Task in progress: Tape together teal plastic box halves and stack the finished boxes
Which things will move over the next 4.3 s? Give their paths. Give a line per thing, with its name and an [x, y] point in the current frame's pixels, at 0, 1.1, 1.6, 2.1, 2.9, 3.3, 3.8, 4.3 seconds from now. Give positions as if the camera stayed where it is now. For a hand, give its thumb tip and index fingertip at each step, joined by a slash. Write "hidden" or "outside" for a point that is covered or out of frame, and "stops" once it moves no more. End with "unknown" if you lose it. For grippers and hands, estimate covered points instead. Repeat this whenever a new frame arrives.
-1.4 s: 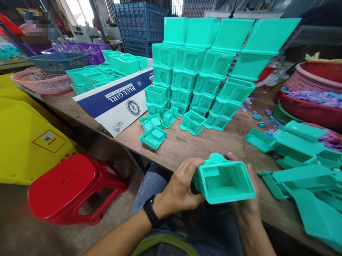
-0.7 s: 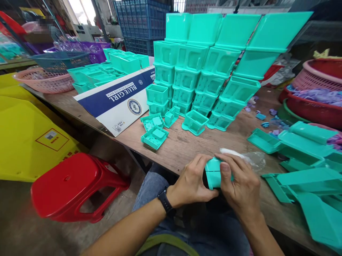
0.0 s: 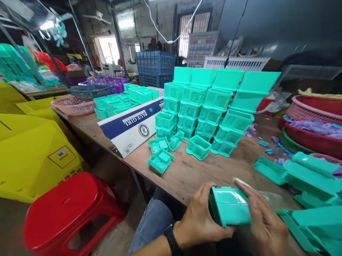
assembled teal plastic box: [231, 206] [179, 146] [168, 158] [175, 158] [167, 110] stops
teal box half with inner block: [162, 159] [162, 159] [162, 159] [162, 159] [162, 159] [165, 161] [191, 184] [211, 183]
plain teal box half: [159, 166] [159, 166] [159, 166] [159, 166] [159, 166] [161, 169] [199, 184] [221, 192]
left hand: [233, 233]/[219, 187] [175, 141]/[169, 139] [169, 137]/[171, 137] [169, 133]/[177, 139] [153, 139]/[151, 140] [157, 161]/[158, 159] [185, 173]/[181, 173] [219, 198]/[204, 162]
right hand: [246, 200]/[235, 185] [198, 174]/[207, 154] unknown

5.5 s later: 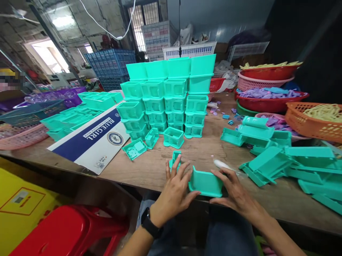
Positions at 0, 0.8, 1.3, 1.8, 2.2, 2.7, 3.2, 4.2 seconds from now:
teal box half with inner block: [176, 161] [178, 168] [178, 176] stops
plain teal box half: [206, 183] [208, 171] [194, 180] stops
left hand: [196, 191]/[196, 175] [187, 175]/[175, 150] [188, 204]/[177, 158] [191, 203]/[178, 161] [192, 203]/[178, 162] [193, 204]/[178, 162] [191, 203]/[178, 162] [192, 201]/[178, 162]
right hand: [211, 195]/[211, 173] [197, 172]/[210, 159] [192, 199]/[198, 160] [191, 201]/[194, 160] stops

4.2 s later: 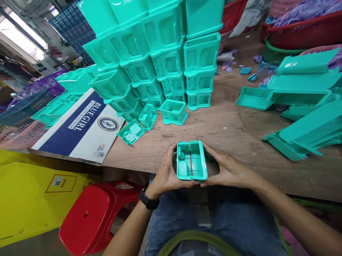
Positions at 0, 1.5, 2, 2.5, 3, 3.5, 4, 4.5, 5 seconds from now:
teal box half with inner block: [184, 161] [182, 161] [180, 157] [189, 165] [194, 167] [194, 167] [197, 164] [201, 166] [203, 159]
plain teal box half: [199, 160] [195, 163] [192, 166] [197, 181] [200, 185] [200, 184] [203, 179] [209, 184] [214, 177]
left hand: [200, 184]/[180, 142] [205, 198]/[178, 143] [192, 177]/[174, 153] [195, 197]/[180, 158] [200, 202]/[185, 161] [204, 198]/[187, 163] [208, 191]/[190, 163] [206, 197]/[186, 160] [213, 194]/[188, 155]
right hand: [200, 183]/[198, 136] [194, 182]/[200, 140] [193, 177]/[202, 146] [190, 195]/[190, 148] [192, 194]/[198, 156] [206, 194]/[196, 150] [220, 150]/[201, 152] [229, 149]/[211, 153] [232, 145]/[215, 147]

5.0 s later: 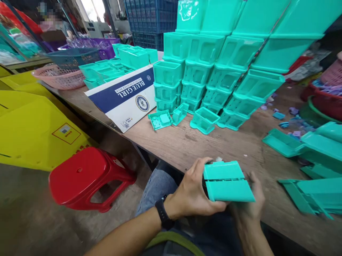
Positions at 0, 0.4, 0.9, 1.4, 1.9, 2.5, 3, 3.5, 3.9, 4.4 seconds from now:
teal box half with inner block: [223, 171] [224, 174] [231, 176] [222, 172] [223, 170] [216, 165] [220, 168] [222, 164] [224, 165] [221, 163]
plain teal box half: [230, 191] [225, 191] [233, 193] [223, 189] [224, 187] [221, 186] [219, 185] [229, 182] [229, 182] [221, 180]
left hand: [226, 204]/[217, 161] [223, 201]/[223, 171] [234, 205]/[226, 167] [233, 198]/[223, 167] [229, 197]/[221, 167] [225, 190]/[225, 164] [227, 191]/[218, 159] [225, 190]/[215, 156] [225, 195]/[218, 154] [215, 183]/[214, 157]
right hand: [256, 172]/[235, 167] [248, 173]/[223, 164] [256, 174]/[228, 164] [232, 170]/[218, 163] [231, 169]/[215, 163] [212, 167]/[211, 151] [227, 170]/[225, 151] [225, 178]/[220, 174] [226, 181]/[217, 176] [214, 181]/[216, 179]

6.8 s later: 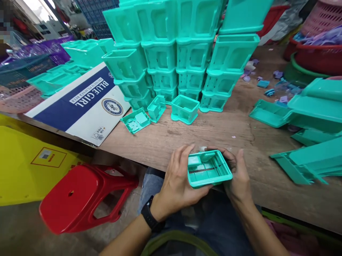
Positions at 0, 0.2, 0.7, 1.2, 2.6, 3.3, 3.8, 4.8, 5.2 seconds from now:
teal box half with inner block: [206, 161] [211, 159] [212, 160] [205, 158] [216, 181] [209, 179] [205, 176] [196, 163] [194, 176]
plain teal box half: [211, 177] [215, 175] [217, 175] [214, 179] [221, 203] [211, 202] [204, 199] [205, 182] [212, 179]
left hand: [213, 186]/[197, 148] [220, 187]/[210, 152] [218, 181]/[211, 154] [227, 188]/[202, 156] [230, 222]/[219, 173] [220, 206]/[211, 172] [207, 196]/[212, 180] [220, 213]/[197, 148] [195, 159]/[199, 160]
right hand: [241, 147]/[209, 151] [241, 150]/[211, 153] [236, 150]/[216, 155] [258, 151]/[217, 144] [234, 180]/[205, 167] [218, 200]/[202, 155] [201, 181]/[193, 160] [219, 177]/[211, 172] [221, 159]/[215, 149]

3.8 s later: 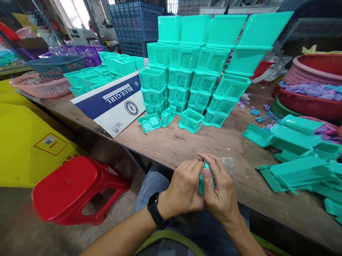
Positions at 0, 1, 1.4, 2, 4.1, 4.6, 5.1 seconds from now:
teal box half with inner block: [205, 169] [199, 158] [194, 174] [194, 173] [194, 160] [194, 160] [192, 164]
plain teal box half: [203, 186] [205, 172] [209, 177] [208, 178] [208, 163] [207, 163] [205, 169]
left hand: [205, 186]/[209, 174] [214, 195]/[200, 148] [196, 160]/[199, 162] [209, 209]/[203, 154] [206, 185]/[196, 145] [205, 186]/[196, 145] [202, 190]/[200, 148]
right hand: [203, 170]/[197, 156] [216, 167]/[210, 166] [217, 160]/[212, 156] [209, 179]/[211, 160] [221, 226]/[211, 213] [229, 194]/[226, 178] [208, 189]/[212, 169]

